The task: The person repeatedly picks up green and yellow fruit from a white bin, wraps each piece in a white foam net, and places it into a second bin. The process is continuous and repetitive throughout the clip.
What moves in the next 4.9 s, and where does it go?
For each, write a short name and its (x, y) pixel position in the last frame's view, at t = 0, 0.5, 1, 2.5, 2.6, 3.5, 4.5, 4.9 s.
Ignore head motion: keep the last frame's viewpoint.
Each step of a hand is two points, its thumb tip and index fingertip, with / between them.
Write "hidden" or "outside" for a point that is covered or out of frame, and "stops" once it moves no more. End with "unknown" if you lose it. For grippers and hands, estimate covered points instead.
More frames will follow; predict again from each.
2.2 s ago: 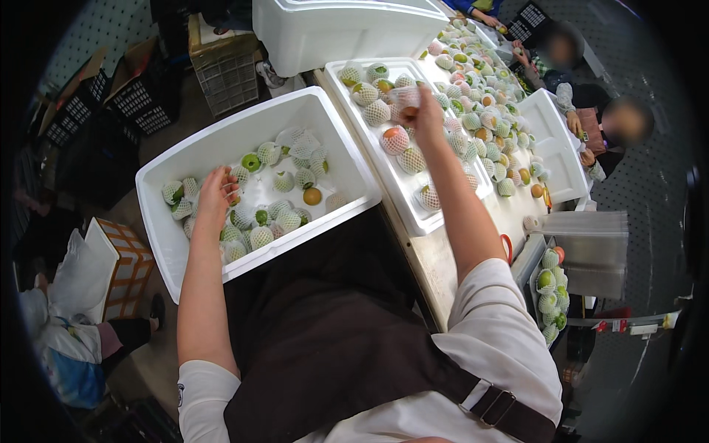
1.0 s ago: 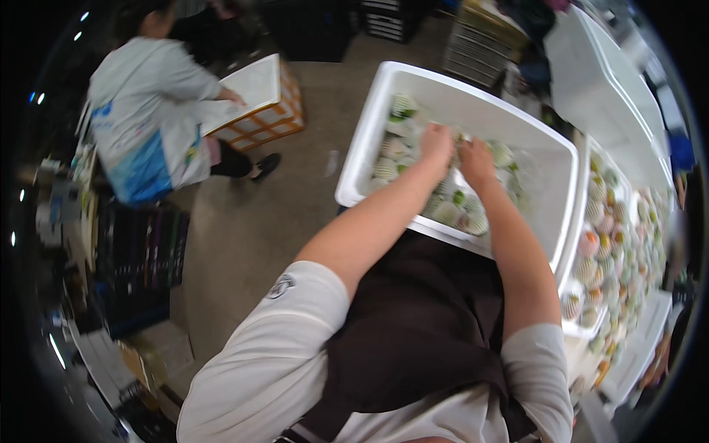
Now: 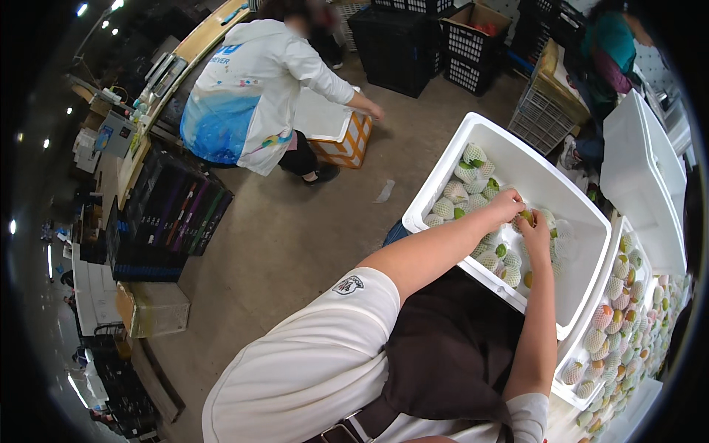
orange-green fruit: (527, 217) (557, 222) (538, 221) (531, 206) (530, 206) (533, 206) (533, 211) (516, 196)
white foam net: (518, 219) (533, 219) (527, 212) (520, 202) (518, 203) (525, 202) (526, 221) (517, 197)
left hand: (526, 206)/(522, 205) (534, 201)/(538, 206) (533, 190)/(535, 196) (531, 198)/(529, 196) (528, 195)/(527, 195) (533, 207)/(535, 201) (536, 206)/(541, 201) (521, 197)/(520, 191)
right hand: (520, 219)/(529, 211) (565, 214)/(552, 203) (550, 208)/(536, 209) (543, 202)/(534, 206) (542, 202)/(534, 206) (545, 202)/(537, 205) (543, 208)/(533, 204) (538, 208)/(544, 203)

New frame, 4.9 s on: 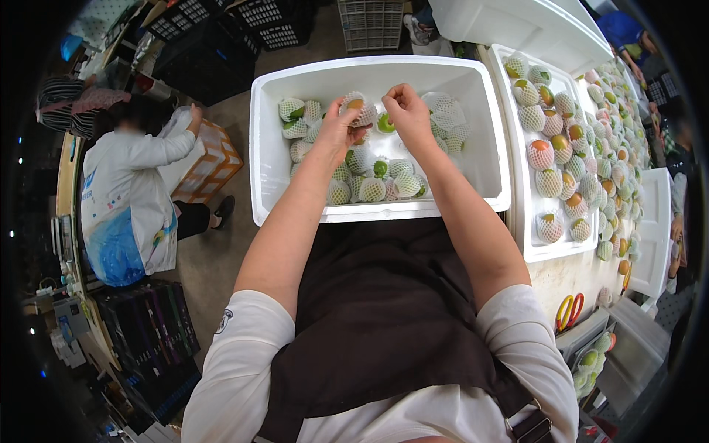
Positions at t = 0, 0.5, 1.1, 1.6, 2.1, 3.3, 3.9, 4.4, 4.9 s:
orange-green fruit: (356, 110) (459, 163) (558, 362) (521, 396) hidden hidden hidden hidden hidden
white foam net: (357, 110) (459, 163) (558, 362) (521, 396) hidden hidden hidden hidden hidden
orange-yellow fruit: hidden hidden hidden hidden hidden (355, 136) (375, 114) (405, 101) (404, 112)
left hand: (359, 107)/(358, 102) (348, 99)/(358, 107) (351, 106)/(354, 109) (352, 110)/(356, 113) (344, 113)/(348, 116) (334, 105)/(338, 108) (355, 103)/(359, 106) (360, 98)/(371, 105) (346, 97)/(355, 97)
right hand: (381, 104)/(386, 95) (452, 174)/(458, 156) (562, 360)/(563, 356) (518, 395)/(526, 389) (535, 387)/(543, 380) (359, 140)/(365, 121) (367, 118)/(381, 104) (419, 89)/(390, 92) (408, 90)/(395, 100)

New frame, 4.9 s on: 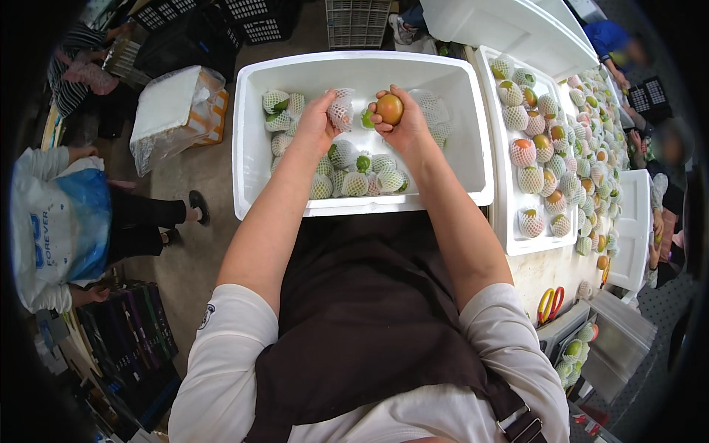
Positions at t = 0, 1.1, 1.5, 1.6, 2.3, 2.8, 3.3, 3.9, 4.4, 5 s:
orange-yellow fruit: (389, 109) (359, 107) (356, 103) (358, 105) (355, 110) (360, 102) (367, 107) (353, 107) (431, 121) (552, 222)
white foam net: (341, 111) (349, 115) (348, 119) (349, 121) (343, 121) (355, 121) (367, 122) (354, 104) (430, 120) (552, 222)
left hand: (332, 91)/(341, 92) (357, 104)/(357, 101) (350, 97)/(354, 99) (349, 97)/(353, 101) (343, 96)/(348, 100) (349, 98)/(359, 101) (359, 105)/(366, 89) (351, 100)/(348, 100) (330, 93)/(343, 105) (334, 96)/(344, 106)
right hand: (394, 87)/(381, 96) (380, 94)/(365, 95) (356, 110)/(358, 95) (352, 113)/(357, 95) (364, 100)/(355, 100) (355, 110)/(369, 81) (383, 94)/(368, 95) (360, 110)/(364, 91) (452, 109)/(424, 110) (551, 225)/(560, 216)

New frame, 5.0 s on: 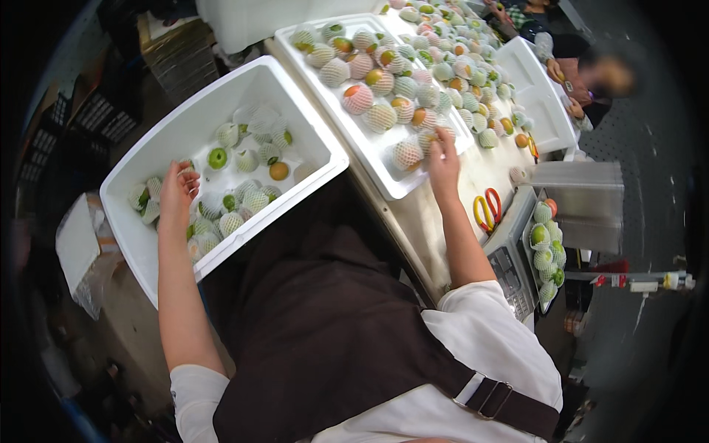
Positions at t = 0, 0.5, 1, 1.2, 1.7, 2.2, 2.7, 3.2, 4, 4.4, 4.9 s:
green-yellow fruit: hidden hidden hidden hidden hidden (210, 216) (210, 216) (216, 210) (216, 148) (226, 133) (230, 133)
white foam net: hidden hidden hidden hidden hidden (208, 219) (208, 219) (214, 213) (203, 157) (212, 157) (206, 157)
left hand: (175, 163)/(189, 165) (170, 170)/(181, 171) (144, 172)/(141, 172) (150, 184)/(138, 181) (163, 197)/(150, 185) (159, 204)/(150, 196) (197, 193)/(180, 195) (221, 216)/(206, 204) (204, 162)/(198, 155) (205, 166)/(209, 166) (190, 157)/(197, 157)
right hand: (432, 144)/(437, 130) (255, 120)/(252, 113) (229, 145)/(229, 144) (229, 145)/(228, 144) (229, 147)/(229, 146) (228, 148)/(228, 148) (228, 149)/(229, 149) (225, 169)/(227, 170) (218, 133)/(216, 141) (229, 116)/(222, 130) (231, 115)/(226, 132)

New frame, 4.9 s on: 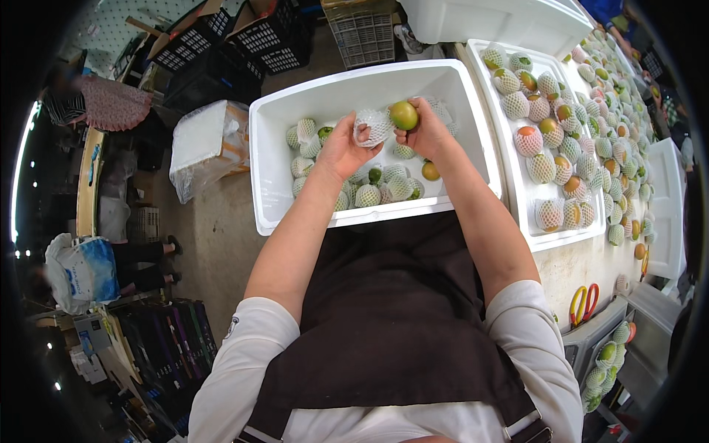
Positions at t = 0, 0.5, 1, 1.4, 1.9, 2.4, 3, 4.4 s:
green-yellow fruit: (403, 115) (391, 127) (400, 118) (409, 113) (385, 114) (375, 121) stops
white foam net: (372, 126) (363, 127) (352, 129) (361, 130) (368, 134) (363, 118) (366, 112) (371, 119)
left hand: (355, 118)/(363, 122) (353, 119)/(360, 108) (346, 122)/(348, 114) (354, 120)/(360, 115) (360, 117)/(368, 120) (372, 121)/(370, 110) (387, 136)/(369, 112) (356, 110)/(368, 124)
right hand: (408, 100)/(398, 112) (397, 108)/(390, 121) (404, 96)/(388, 110) (413, 96)/(395, 107) (398, 107)/(386, 102) (395, 114)/(390, 108) (383, 117)/(383, 126) (367, 140)/(374, 108)

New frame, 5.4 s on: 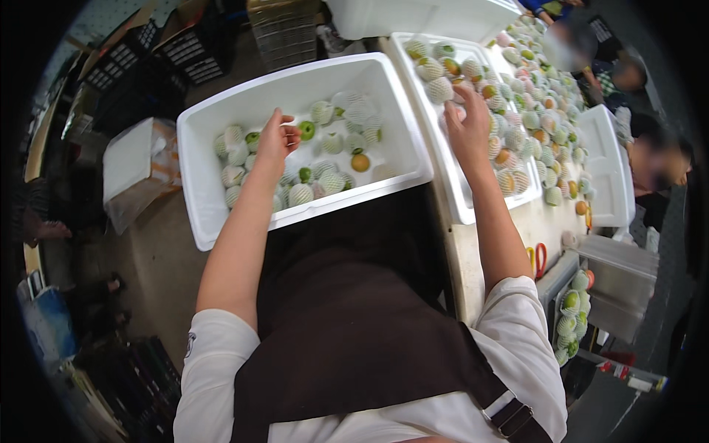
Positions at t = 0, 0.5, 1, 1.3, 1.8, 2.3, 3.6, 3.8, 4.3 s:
green-yellow fruit: (458, 113) (485, 123) stops
white foam net: (458, 113) (486, 125) stops
yellow fruit: hidden hidden hidden hidden hidden (322, 134) (342, 106) (339, 111) (334, 113)
white foam net: hidden hidden hidden hidden hidden (321, 135) (314, 129) (309, 128) (293, 129)
left hand: (277, 111)/(291, 120) (268, 115)/(278, 119) (238, 157)/(227, 155) (246, 171)/(225, 158) (244, 172)/(236, 163) (329, 144)/(313, 124) (296, 119)/(312, 118) (283, 115)/(300, 112) (280, 122)/(287, 115)
right hand: (446, 105)/(455, 90) (335, 121)/(336, 121) (329, 121)/(330, 122) (332, 121)/(332, 122) (331, 122)/(333, 123) (323, 121)/(315, 127) (348, 91)/(325, 98) (344, 92)/(323, 104) (340, 90)/(319, 103)

